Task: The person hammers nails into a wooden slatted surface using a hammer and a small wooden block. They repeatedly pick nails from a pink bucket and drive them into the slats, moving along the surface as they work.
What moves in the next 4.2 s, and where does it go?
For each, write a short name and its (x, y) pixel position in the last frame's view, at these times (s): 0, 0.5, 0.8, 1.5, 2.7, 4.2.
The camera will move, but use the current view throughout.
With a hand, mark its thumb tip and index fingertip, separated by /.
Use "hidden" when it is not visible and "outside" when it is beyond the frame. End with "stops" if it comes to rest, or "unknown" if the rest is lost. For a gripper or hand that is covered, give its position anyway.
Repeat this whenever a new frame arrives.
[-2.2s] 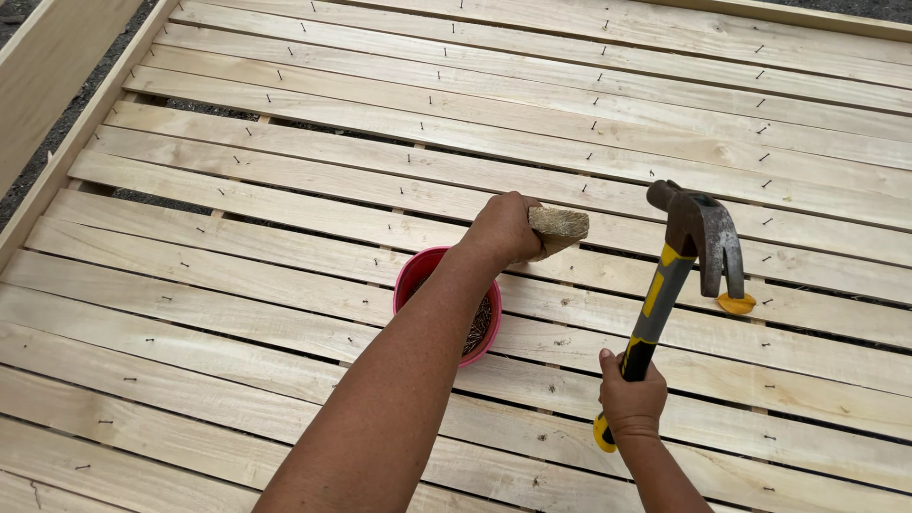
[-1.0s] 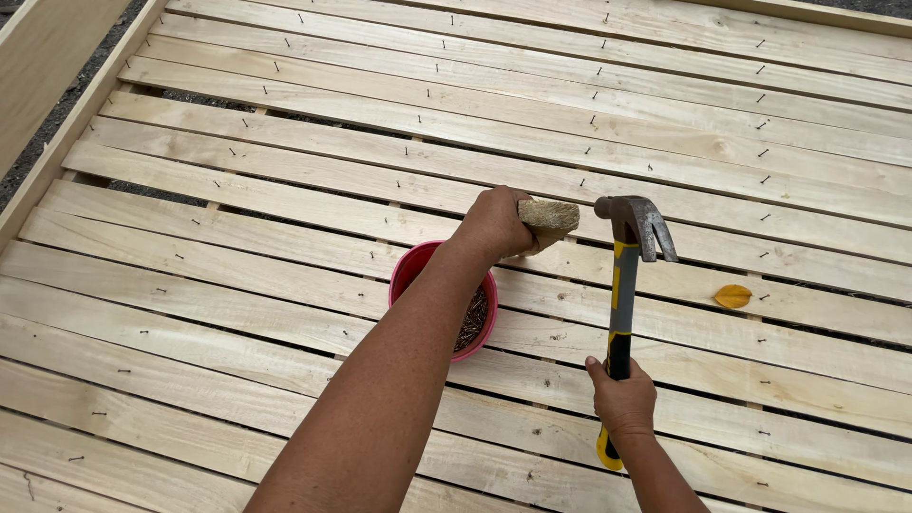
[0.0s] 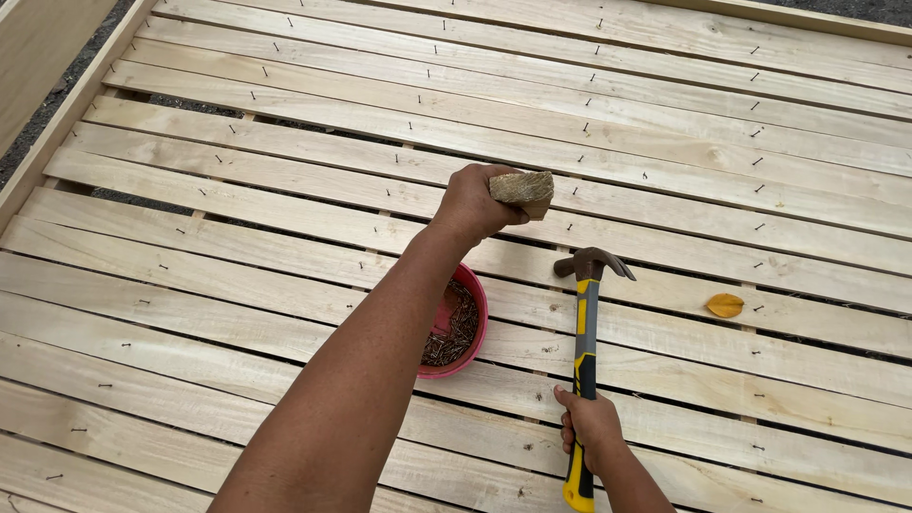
claw hammer with yellow, gray and black handle: (586, 346) (582, 355) (580, 357) (608, 316) stops
small wooden block: (523, 195) (537, 197) (543, 203) (548, 207) (535, 211) (541, 195)
left hand: (528, 220)/(525, 181) (543, 216)/(541, 182) (546, 221)/(547, 190) (548, 227)/(554, 198) (535, 231)/(539, 199) (539, 218)/(536, 186)
right hand: (553, 390)/(568, 407) (556, 403)/(569, 419) (553, 402)/(566, 420) (588, 366)/(601, 379) stops

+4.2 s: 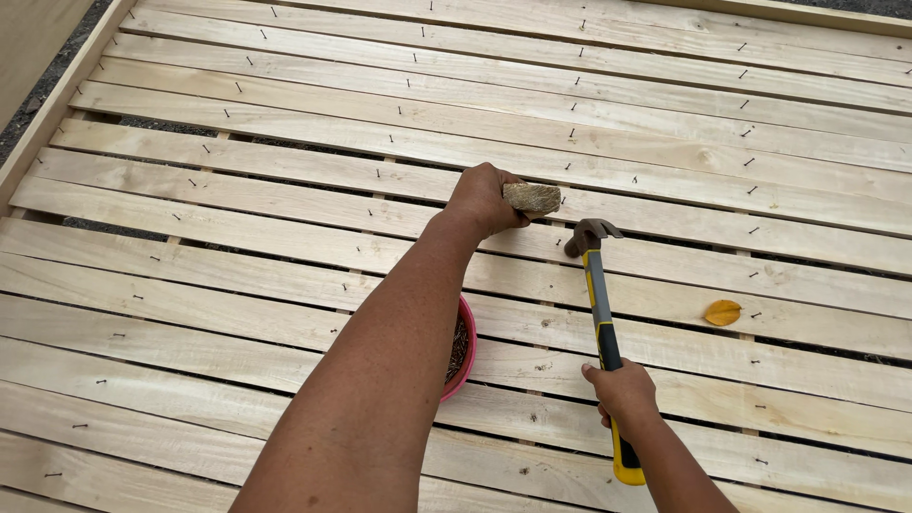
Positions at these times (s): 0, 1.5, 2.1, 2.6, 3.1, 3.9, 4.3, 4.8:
claw hammer with yellow, gray and black handle: (603, 316) (609, 323) (631, 257) (604, 292) (590, 289) (656, 267) (609, 300) (584, 325)
small wooden block: (530, 202) (526, 205) (524, 204) (527, 207) (526, 210) (524, 212) (526, 218) (518, 240)
left hand: (529, 227)/(525, 193) (525, 228)/(522, 199) (524, 227)/(521, 195) (526, 229)/(524, 200) (526, 231)/(524, 203) (524, 233)/(524, 205) (524, 236)/(525, 210) (511, 255)/(522, 222)
right hand: (580, 370)/(596, 382) (586, 374)/(599, 387) (590, 307)/(604, 324) (586, 350)/(600, 365) (574, 342)/(590, 356) (600, 314)/(612, 333) (585, 350)/(600, 368) (566, 380)/(579, 391)

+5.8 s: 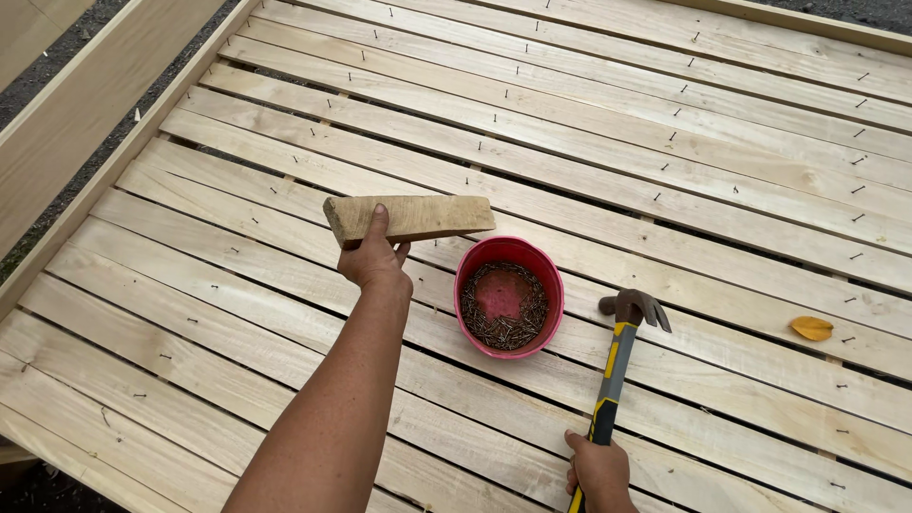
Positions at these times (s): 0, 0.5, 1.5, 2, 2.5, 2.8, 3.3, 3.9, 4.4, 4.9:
claw hammer with yellow, gray and black handle: (611, 390) (571, 419) (507, 452) (485, 454) (482, 443) (450, 420) (395, 440) (395, 468) (380, 446) (352, 422)
small wooden block: (409, 218) (334, 281) (335, 384) (310, 407) (308, 422) (328, 408) (330, 418) (333, 426) (293, 418) (291, 426)
left hand: (381, 207)/(364, 222) (289, 282)/(284, 300) (337, 367)/(347, 338) (297, 410)/(318, 373) (288, 446)/(316, 397) (313, 425)/(334, 384) (321, 437)/(334, 405) (331, 431)/(322, 385) (325, 414)/(280, 389) (317, 421)/(273, 404)
right hand: (569, 434)/(578, 447) (520, 449)/(524, 464) (455, 493)/(465, 510) outside outside (431, 491)/(451, 500) outside outside outside/(437, 483) (397, 471)/(423, 445)

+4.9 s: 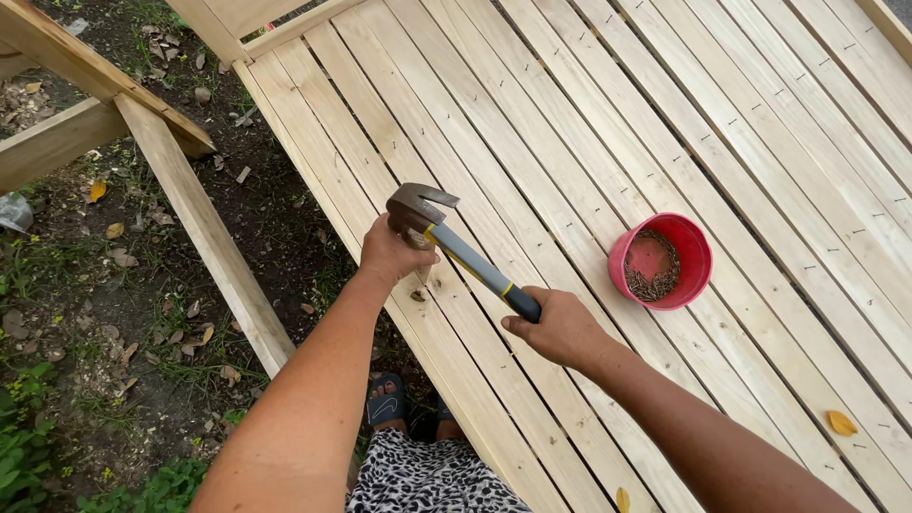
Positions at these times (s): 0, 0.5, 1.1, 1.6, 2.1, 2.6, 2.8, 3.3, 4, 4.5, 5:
claw hammer with yellow, gray and black handle: (489, 275) (485, 276) (495, 279) (494, 283) (492, 296) (505, 295) (503, 300) (509, 295) (508, 302) (514, 305) (532, 312)
left hand: (439, 257)/(411, 225) (441, 269)/(416, 241) (442, 272)/(414, 231) (441, 271)/(413, 240) (441, 267)/(410, 225) (439, 271)/(408, 227) stops
right hand: (505, 324)/(525, 320) (499, 322)/(519, 316) (508, 324)/(533, 327) (511, 326)/(533, 325) (504, 338)/(521, 337) (512, 339)/(533, 340) (511, 344)/(535, 345) (516, 336)/(535, 336) (514, 339)/(530, 339) (520, 341)/(541, 345) (525, 345)/(544, 352)

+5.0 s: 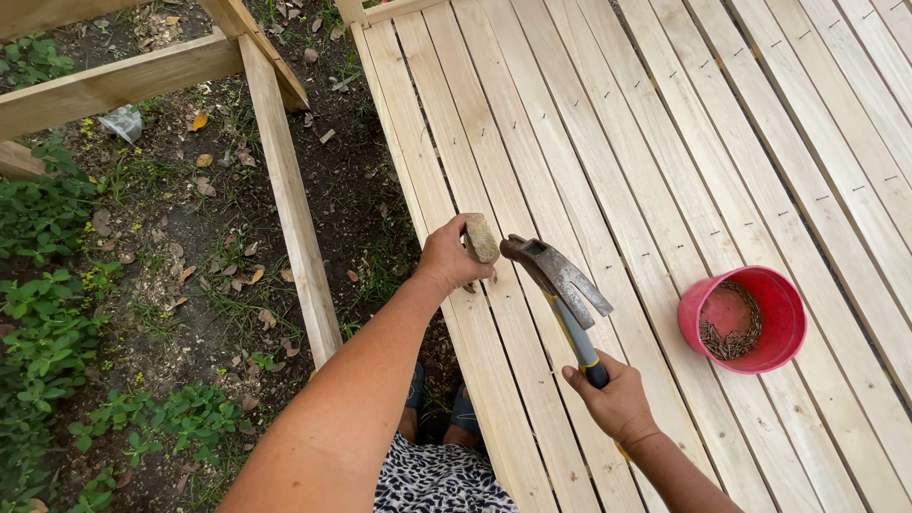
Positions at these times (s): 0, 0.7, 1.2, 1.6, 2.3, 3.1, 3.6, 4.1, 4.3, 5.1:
claw hammer with yellow, gray and black handle: (579, 339) (567, 369) (562, 369) (561, 367) (552, 369) (558, 369) (556, 358) (570, 355) (559, 360) (572, 355)
right hand: (564, 371)/(582, 384) (546, 392)/(558, 411) (535, 390)/(546, 405) (537, 389)/(549, 406) (537, 393)/(551, 411) (539, 386)/(552, 396) (544, 378)/(553, 386) (553, 377)/(564, 384) (560, 390)/(572, 395) (550, 384)/(563, 397)

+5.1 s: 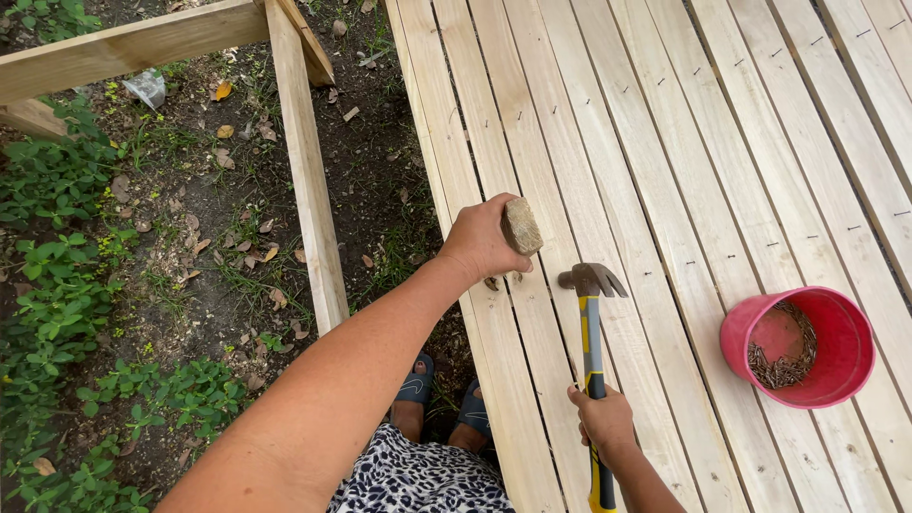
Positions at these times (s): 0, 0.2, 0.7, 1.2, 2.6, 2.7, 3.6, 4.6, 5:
claw hammer with yellow, gray and black handle: (593, 363) (576, 374) (546, 367) (572, 373) (610, 357) (612, 348) (647, 317) (597, 349) (593, 363)
small wooden block: (520, 229) (507, 214) (512, 213) (518, 219) (545, 197) (549, 197) (544, 214) (555, 182) (571, 194)
left hand: (531, 270)/(519, 208) (520, 243)/(505, 189) (524, 246)/(506, 188) (530, 258)/(519, 204) (561, 226)/(542, 175) (566, 226)/(543, 175) (558, 249)/(542, 201) (566, 216)/(548, 170) (586, 229)/(567, 179)
right hand: (568, 392)/(580, 406) (563, 404)/(575, 416) (539, 395)/(553, 403) (559, 400)/(572, 413) (586, 383)/(600, 404) (584, 371)/(597, 392) (605, 352)/(618, 367) (579, 377)/(592, 396) (579, 391)/(592, 404)

